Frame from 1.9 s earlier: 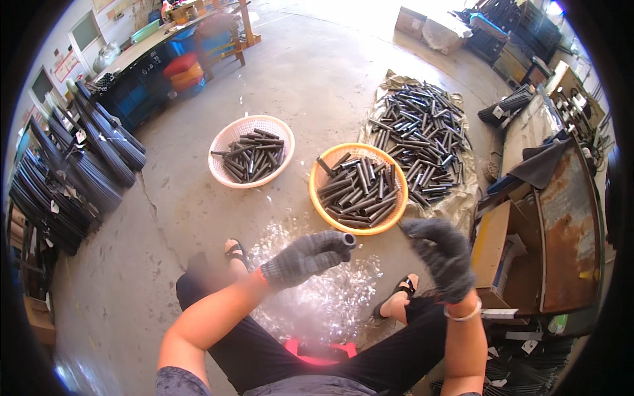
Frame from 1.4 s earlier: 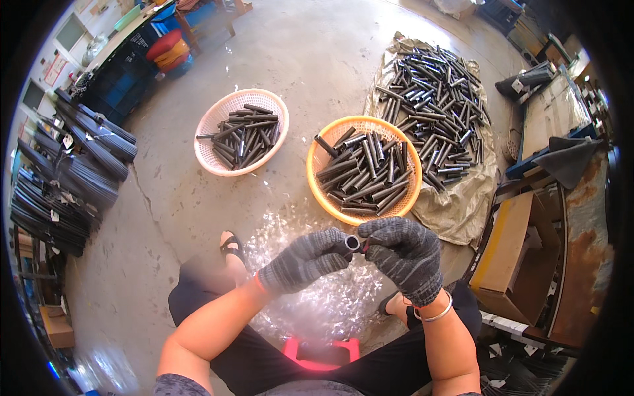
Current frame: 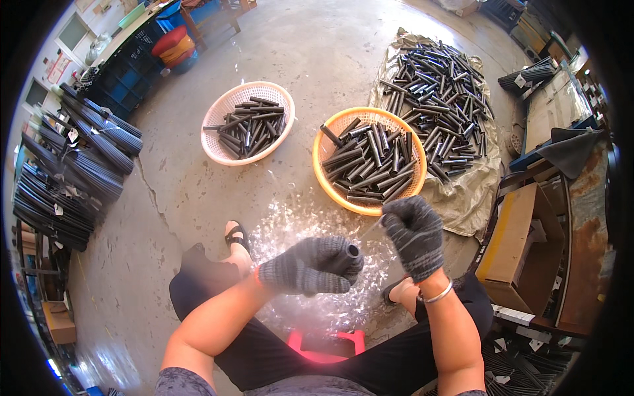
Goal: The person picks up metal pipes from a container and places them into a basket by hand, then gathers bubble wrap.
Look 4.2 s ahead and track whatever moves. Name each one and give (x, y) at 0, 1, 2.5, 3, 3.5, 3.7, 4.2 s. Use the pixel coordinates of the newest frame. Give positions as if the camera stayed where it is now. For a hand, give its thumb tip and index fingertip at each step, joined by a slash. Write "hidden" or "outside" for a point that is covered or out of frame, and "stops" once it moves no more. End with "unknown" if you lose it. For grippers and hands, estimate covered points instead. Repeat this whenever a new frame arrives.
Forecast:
black metal pipe: (345, 258) (333, 251) (294, 283) (287, 282) (272, 291) (264, 283) (266, 259)
left hand: (346, 288)/(360, 260) (336, 269)/(342, 251) (317, 260)/(332, 245) (315, 254)/(325, 247) (305, 254)/(318, 248) (299, 251)/(318, 238) (283, 239)/(298, 233)
right hand: (389, 218)/(390, 213) (353, 258)/(351, 248) (323, 247)/(318, 240) (346, 245)/(341, 230) (331, 257)/(322, 234) (329, 256)/(323, 243) (356, 219)/(354, 197)

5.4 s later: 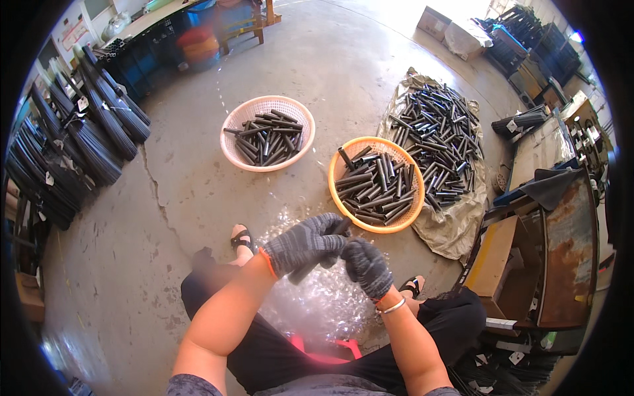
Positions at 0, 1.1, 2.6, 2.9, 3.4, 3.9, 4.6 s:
black metal pipe: (320, 251) (320, 246) (337, 242) (349, 212) (304, 229) (317, 218) (390, 204)
left hand: (347, 246)/(351, 237) (339, 235)/(343, 231) (348, 262)/(349, 226) (336, 225)/(329, 216) (307, 214)/(303, 211) (298, 187)/(312, 189) (318, 235)/(325, 225)
right hand: (355, 252)/(348, 244) (372, 260)/(371, 252) (383, 244)/(373, 238) (399, 259)/(387, 255) (528, 223)/(522, 215) (401, 234)/(398, 215) (369, 223)/(373, 206)

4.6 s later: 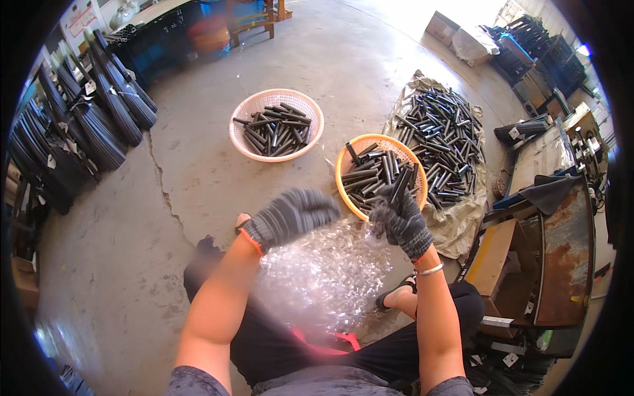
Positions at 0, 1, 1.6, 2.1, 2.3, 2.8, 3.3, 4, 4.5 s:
black metal pipe: (398, 194) (308, 182) (348, 240) (326, 196) (315, 187) (301, 192) (270, 164) (277, 176) (280, 168)
left hand: (330, 220)/(337, 210) (315, 165)/(322, 163) (327, 195)/(342, 204) (332, 212)/(331, 198) (321, 202)/(324, 190) (296, 173)/(306, 169) (249, 142)/(263, 140) (262, 151)/(275, 152) (267, 141)/(282, 142)
right hand: (378, 211)/(381, 196) (387, 234)/(400, 203) (355, 207)/(351, 216) (403, 247)/(409, 247) (397, 252)/(408, 237) (347, 230)/(344, 229) (395, 265)/(394, 264) (339, 238)/(337, 241) (327, 195)/(331, 172)

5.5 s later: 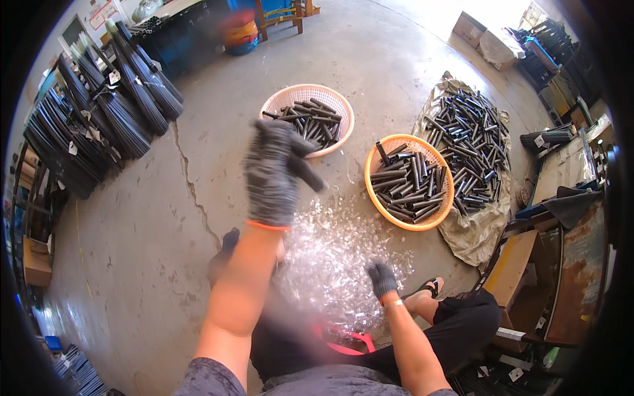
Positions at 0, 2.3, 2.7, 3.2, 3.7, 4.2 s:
black metal pipe: (293, 160) (280, 158) (317, 171) (298, 160) (292, 155) (297, 156)
left hand: (281, 132)/(294, 132) (282, 127)/(294, 124) (316, 142)/(320, 138) (286, 131)/(297, 133) (287, 128)/(297, 126) (290, 130)/(297, 126)
right hand: (370, 267)/(371, 269) (375, 274)/(376, 276) (345, 202)/(329, 195) (371, 270)/(371, 264) (370, 276)/(371, 272) (340, 235)/(338, 242)

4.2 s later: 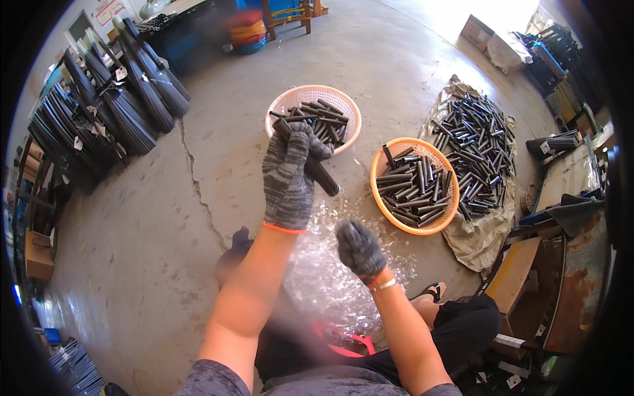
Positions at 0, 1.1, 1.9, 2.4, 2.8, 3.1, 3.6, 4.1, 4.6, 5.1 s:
black metal pipe: (307, 158) (309, 163) (324, 166) (333, 172) (332, 248) (313, 128) hidden hidden hidden hidden
pink plastic basket: (313, 122) (313, 122) (313, 122) (313, 122) (313, 122) (313, 122) (321, 121) (309, 114) (257, 148) (255, 158)
left hand: (300, 132)/(308, 128) (293, 135)/(310, 131) (313, 138)/(323, 136) (328, 142)/(337, 146) (326, 223)/(331, 226) (304, 148)/(303, 153) (301, 153)/(301, 159) (268, 142)/(263, 138) (233, 190)/(232, 190) (305, 197)/(299, 192)
right hand: (347, 238)/(344, 244) (357, 208)/(348, 197) (341, 235)/(336, 233) (372, 254)/(371, 247) (415, 248)/(410, 242) (420, 260)/(418, 253) (417, 273)/(413, 270) (410, 263)/(409, 256) (403, 266)/(401, 257) (406, 275)/(400, 267)

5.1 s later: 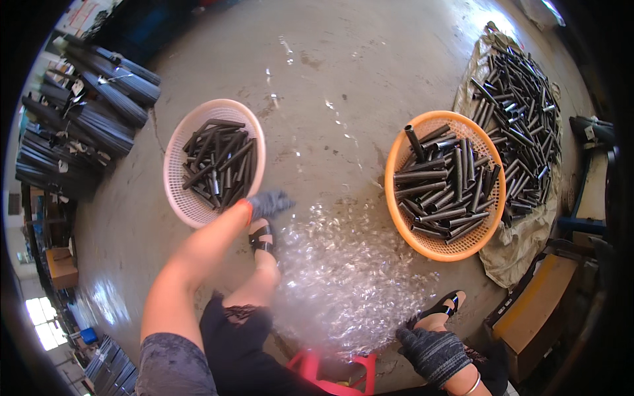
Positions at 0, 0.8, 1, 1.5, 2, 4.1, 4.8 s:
heap of clear plastic wrap: (349, 279) (349, 279) (349, 279) (349, 279) (349, 279) (347, 293) (375, 302)
left hand: (291, 205)/(284, 194) (345, 221)/(346, 220) (375, 276)/(379, 277) (283, 350)/(284, 347) (359, 382)/(368, 361) (324, 292)/(317, 282) (315, 293)/(342, 270)
right hand: (407, 349)/(402, 336) (415, 361)/(408, 347) (432, 342)/(427, 326) (377, 394)/(365, 386) (509, 304)/(501, 311) (498, 302)/(489, 297) (368, 341)/(370, 321)

